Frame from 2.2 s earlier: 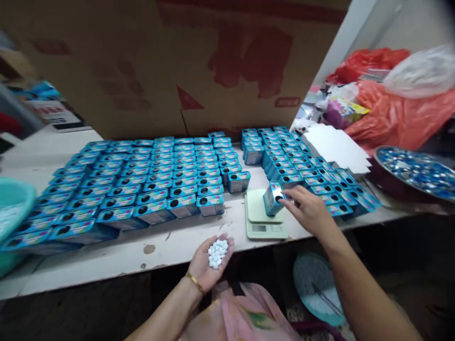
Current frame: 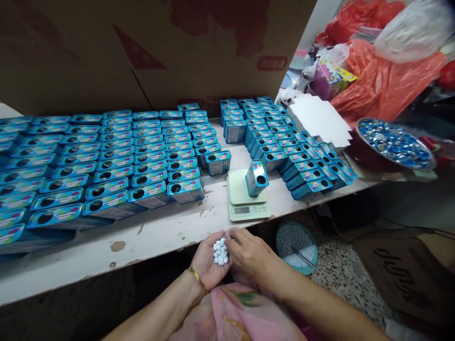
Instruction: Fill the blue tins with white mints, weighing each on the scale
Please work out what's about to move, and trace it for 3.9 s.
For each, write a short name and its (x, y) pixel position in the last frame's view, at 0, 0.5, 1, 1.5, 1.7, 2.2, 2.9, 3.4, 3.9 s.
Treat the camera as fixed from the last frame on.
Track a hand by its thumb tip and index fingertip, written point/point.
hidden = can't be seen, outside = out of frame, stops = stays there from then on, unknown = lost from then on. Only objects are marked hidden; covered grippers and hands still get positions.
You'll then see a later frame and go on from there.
handful of white mints: (220, 251) (227, 231) (220, 237) (227, 259) (226, 259) (228, 240) (222, 236) (213, 249) (218, 247)
left hand: (216, 235)/(221, 234) (218, 218)/(229, 213) (213, 224)/(224, 218) (222, 241)/(230, 240) (222, 241)/(227, 242) (220, 224)/(227, 221) (215, 222)/(224, 217) (208, 238)/(217, 228) (213, 230)/(224, 226)
right hand: (224, 258)/(219, 250) (245, 209)/(238, 203) (257, 197)/(247, 190) (226, 270)/(221, 261) (224, 261)/(219, 252) (232, 240)/(222, 234) (259, 184)/(250, 176) (275, 187)/(265, 182) (216, 259)/(210, 254)

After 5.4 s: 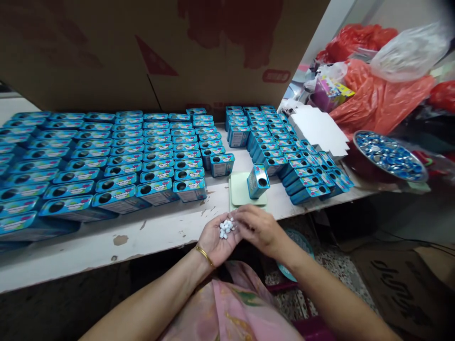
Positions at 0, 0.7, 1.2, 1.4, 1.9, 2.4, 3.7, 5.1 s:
handful of white mints: (227, 227) (227, 225) (223, 249) (226, 244) (227, 235) (226, 235) (232, 240) (215, 247)
left hand: (220, 217)/(227, 215) (221, 215)/(231, 212) (220, 232)/(231, 230) (221, 229)/(228, 229) (219, 224)/(230, 221) (219, 224)/(230, 221) (222, 228)/(233, 226) (209, 240)/(216, 233)
right hand: (231, 227)/(224, 222) (257, 187)/(250, 183) (222, 259)/(214, 250) (228, 246)/(219, 239) (261, 187)/(250, 180) (257, 190)/(252, 182) (241, 231)/(235, 230) (268, 181)/(255, 168)

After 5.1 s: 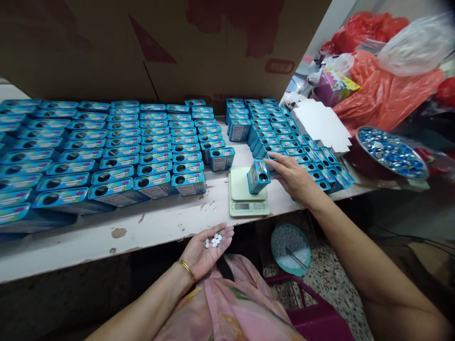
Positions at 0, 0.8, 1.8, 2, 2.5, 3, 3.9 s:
blue mint tin: (258, 176) (248, 177) (246, 176) (119, 208) stops
handful of white mints: (214, 241) (212, 231) (214, 223) (209, 226) (199, 238) (197, 249) (208, 230)
left hand: (208, 234)/(215, 227) (208, 229)/(212, 215) (209, 214)/(216, 206) (204, 219)/(211, 209) (195, 229)/(199, 222) (194, 238)/(200, 233) (199, 217)/(210, 217)
right hand: (269, 176)/(256, 163) (248, 179)/(241, 169) (241, 173)/(237, 173) (246, 171)/(240, 170) (273, 176)/(268, 170) (267, 181)/(262, 176) (230, 192)/(223, 181)

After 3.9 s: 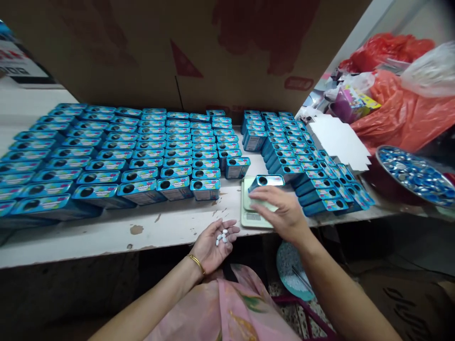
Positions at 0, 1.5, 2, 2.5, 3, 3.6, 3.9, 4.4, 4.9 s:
blue mint tin: (292, 174) hidden hidden (267, 194) (273, 191) stops
handful of white mints: (222, 237) (154, 240) (165, 255) (188, 251) (222, 254) hidden hidden hidden (221, 247)
left hand: (214, 223)/(224, 224) (146, 232)/(150, 230) (161, 250)/(165, 248) (182, 243)/(187, 241) (216, 233)/(227, 233) (216, 234)/(231, 234) (217, 232)/(231, 235) (219, 237)/(226, 238) (216, 236)/(222, 235)

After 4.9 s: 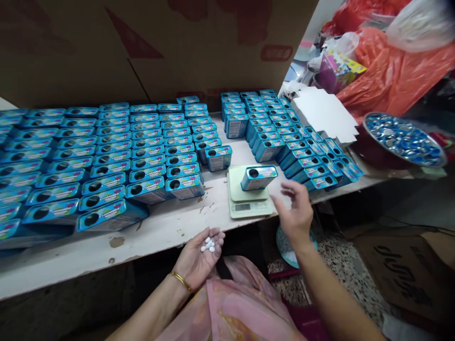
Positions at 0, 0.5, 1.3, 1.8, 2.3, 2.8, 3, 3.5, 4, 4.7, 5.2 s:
blue mint tin: (259, 177) (237, 192) (229, 203) (233, 201) (252, 179) (253, 180) (253, 180) (253, 180) (253, 180) (241, 190) (213, 167)
handful of white mints: (208, 245) (207, 217) (207, 217) (211, 217) (208, 221) (212, 244) (218, 256) (219, 258) (209, 235) (199, 222) (178, 237)
left hand: (201, 235)/(208, 233) (194, 207)/(203, 203) (193, 208)/(201, 203) (198, 207)/(205, 203) (195, 213)/(203, 207) (203, 237)/(210, 228) (213, 247)/(220, 240) (214, 248)/(223, 244) (201, 228)/(208, 222) (188, 214)/(194, 209) (168, 230)/(173, 222)
right hand: (262, 201)/(270, 185) (238, 198)/(231, 184) (236, 210)/(219, 198) (240, 209)/(224, 197) (244, 189)/(248, 173) (237, 242)/(227, 232) (218, 268)/(210, 259) (218, 266)/(216, 263) (249, 194)/(262, 171) (232, 203)/(235, 185) (203, 173)/(203, 159)

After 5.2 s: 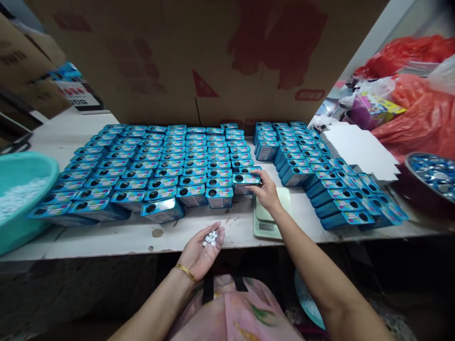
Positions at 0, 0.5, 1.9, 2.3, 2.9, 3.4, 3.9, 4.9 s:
blue mint tin: (267, 151) (266, 149) (285, 201) (285, 201) (285, 201) (259, 212) (259, 216) (282, 201)
handful of white mints: (210, 239) (203, 238) (239, 254) (242, 271) (239, 253) (238, 225) (239, 226) (235, 229)
left hand: (204, 231)/(208, 225) (197, 230)/(200, 225) (229, 242)/(237, 240) (239, 247)/(252, 249) (232, 240)/(238, 240) (225, 214)/(233, 211) (228, 215)/(234, 212) (225, 219)/(232, 216)
right hand: (239, 187)/(241, 175) (261, 152)/(260, 146) (256, 261)/(247, 247) (242, 278)/(234, 265) (285, 219)/(297, 204) (260, 221)/(252, 204) (264, 225)/(252, 209) (276, 208)/(281, 193)

